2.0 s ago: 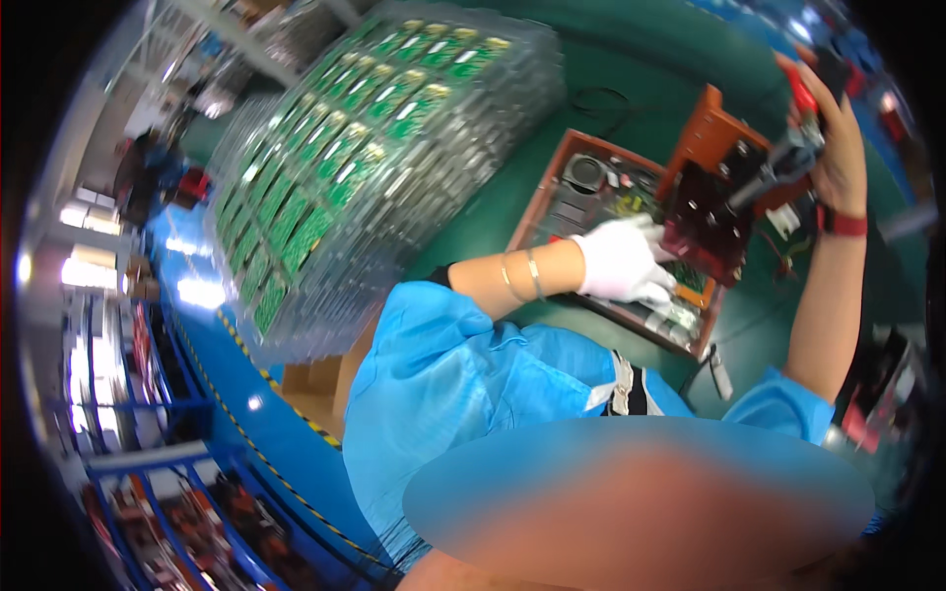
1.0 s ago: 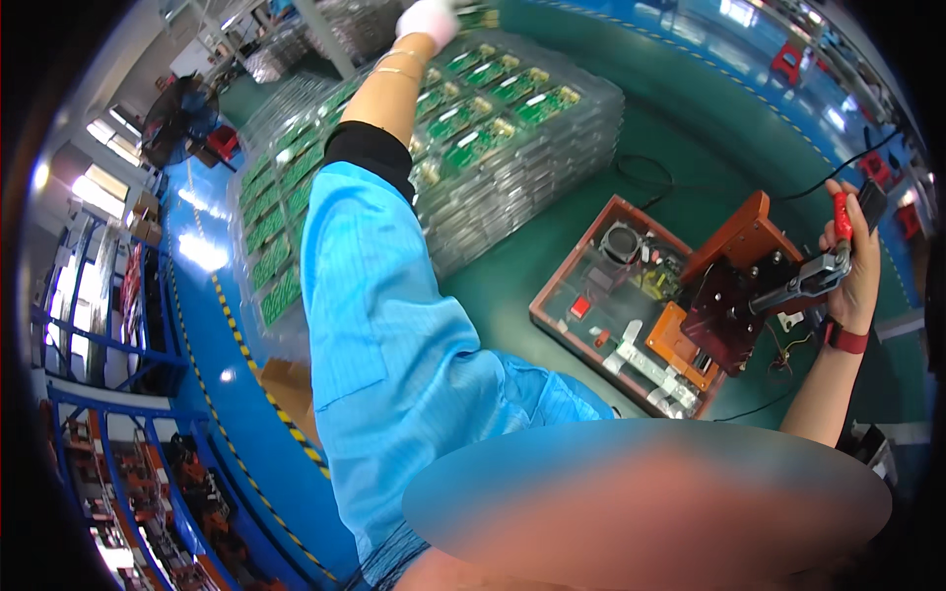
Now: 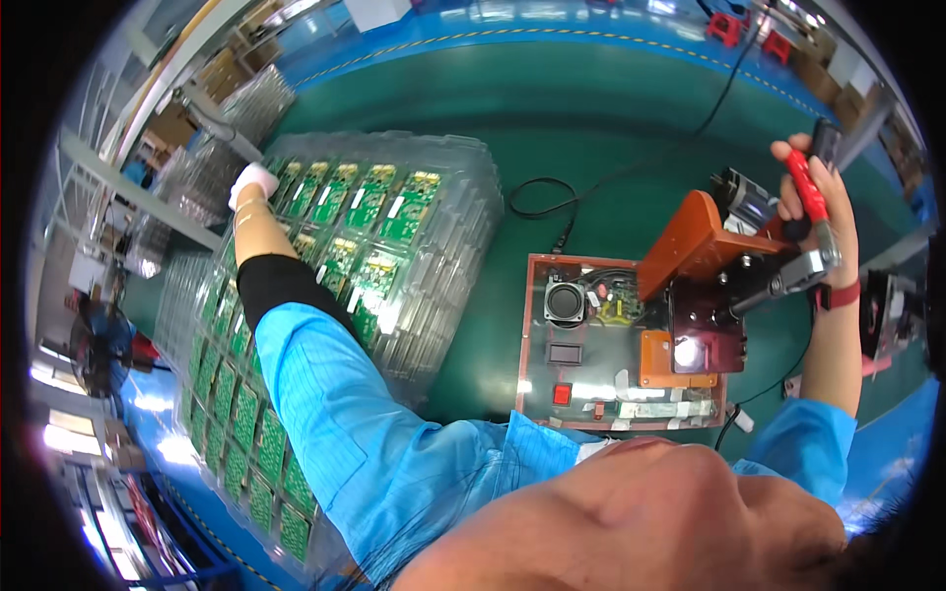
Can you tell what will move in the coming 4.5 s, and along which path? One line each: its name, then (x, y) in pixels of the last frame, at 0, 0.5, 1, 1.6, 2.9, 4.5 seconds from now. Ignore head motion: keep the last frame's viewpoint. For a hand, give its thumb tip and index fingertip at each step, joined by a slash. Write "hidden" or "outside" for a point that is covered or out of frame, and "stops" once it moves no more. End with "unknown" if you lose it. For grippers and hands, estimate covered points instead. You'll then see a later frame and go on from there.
green circuit board: hidden (399, 131) (648, 358) (678, 360) hidden hidden
red-handled clamp lever: (806, 185) (774, 160) hidden hidden (732, 332) (732, 332)
black remote control: (825, 145) hidden hidden hidden (760, 365) (751, 378)
left hand: (266, 185)/(262, 182) (371, 160)/(394, 125) (618, 370)/(646, 351) (649, 392)/(661, 359) (534, 361)/(547, 321) (544, 366)/(552, 334)
right hand: (812, 158)/(784, 135) (775, 149)/(748, 142) (786, 125)/(766, 134) (781, 126)/(766, 140) (736, 375)/(744, 348) (751, 373)/(743, 353)

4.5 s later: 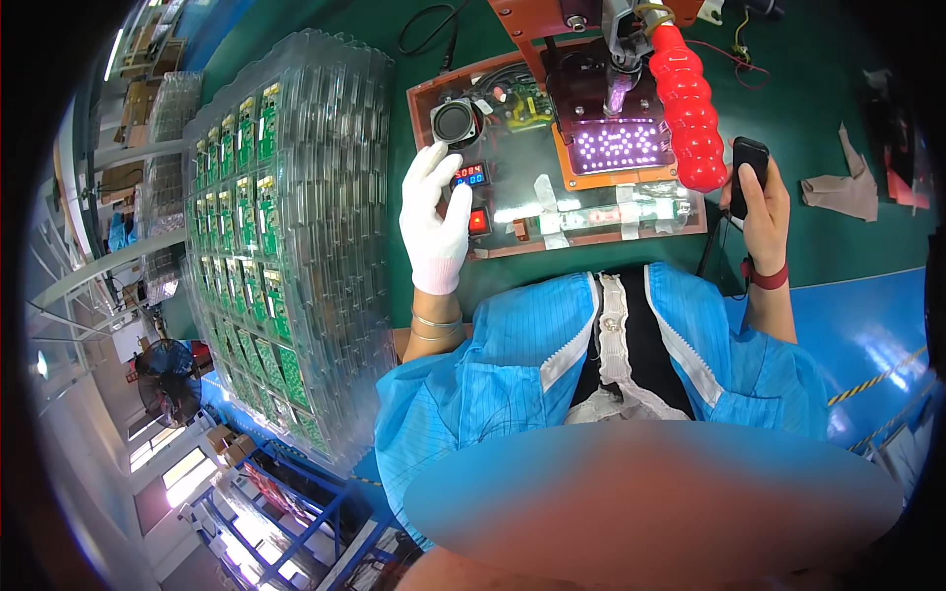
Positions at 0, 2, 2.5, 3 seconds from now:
black remote control: (746, 174) (742, 177) (742, 177) (725, 220)
right hand: (742, 167)/(729, 141) (736, 168)/(723, 151) (736, 171)/(724, 152) (716, 232)/(695, 192)

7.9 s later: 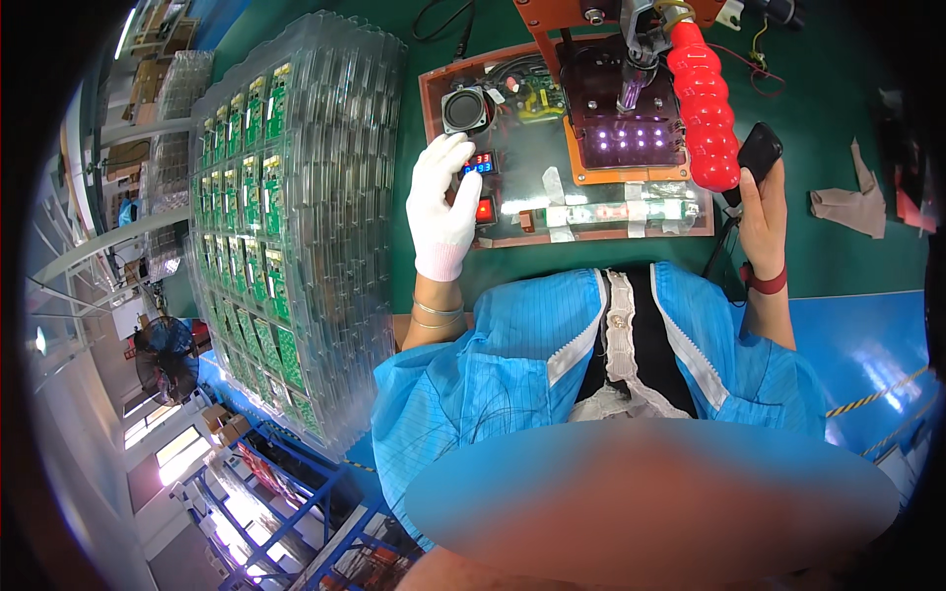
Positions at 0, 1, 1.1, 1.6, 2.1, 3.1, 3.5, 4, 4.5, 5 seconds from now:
black remote control: (755, 158) (659, 247) (660, 246) (666, 246) (669, 248) (656, 254) stops
left hand: (474, 184)/(472, 148) (549, 226)/(554, 200) (557, 228)/(563, 204) (571, 231)/(582, 210) unknown
right hand: (744, 172)/(745, 134) (654, 259)/(646, 219) (653, 261)/(647, 217) (651, 268)/(650, 216) (651, 270)/(651, 220) (665, 263)/(658, 214) stops

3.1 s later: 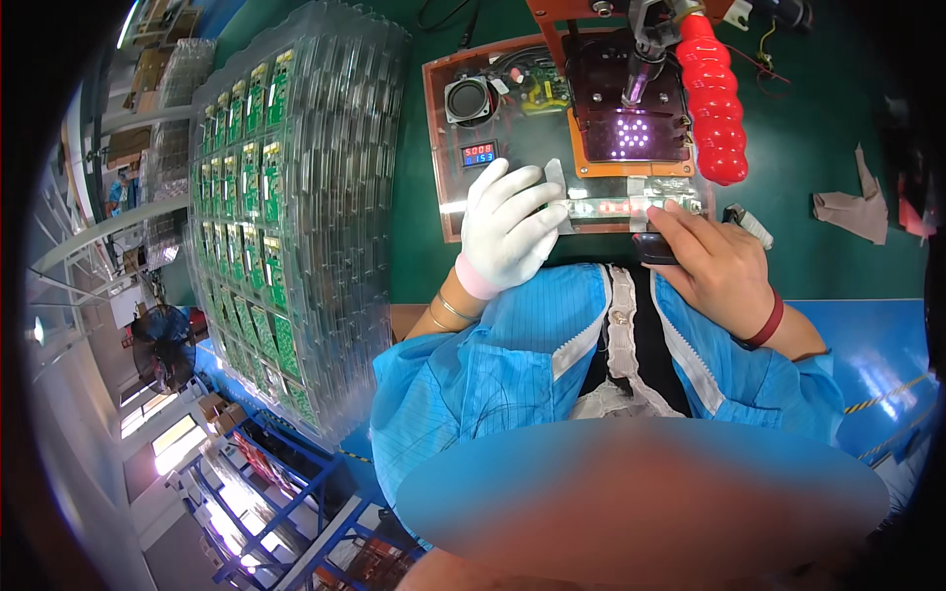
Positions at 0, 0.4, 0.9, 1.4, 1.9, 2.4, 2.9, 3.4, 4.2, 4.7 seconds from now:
black remote control: (658, 248) (658, 258) (659, 254) (658, 251) (659, 251) (660, 251) (661, 250) (662, 251) (703, 242) (703, 226)
right hand: (666, 258)/(660, 209) (664, 268)/(659, 215) (664, 264)/(661, 210) (663, 262)/(662, 208) (663, 262)/(662, 209) (663, 262)/(663, 208) (663, 262)/(662, 208) (663, 260)/(663, 208) (669, 261)/(672, 201) (715, 211)/(662, 205)

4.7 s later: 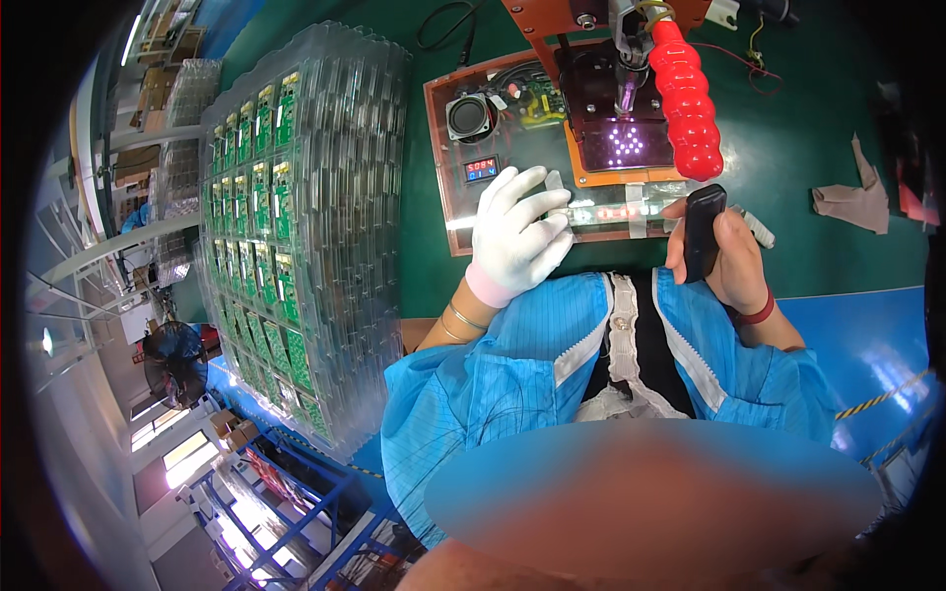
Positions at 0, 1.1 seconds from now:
right hand: (713, 213)/(661, 211) (722, 199)/(679, 232)

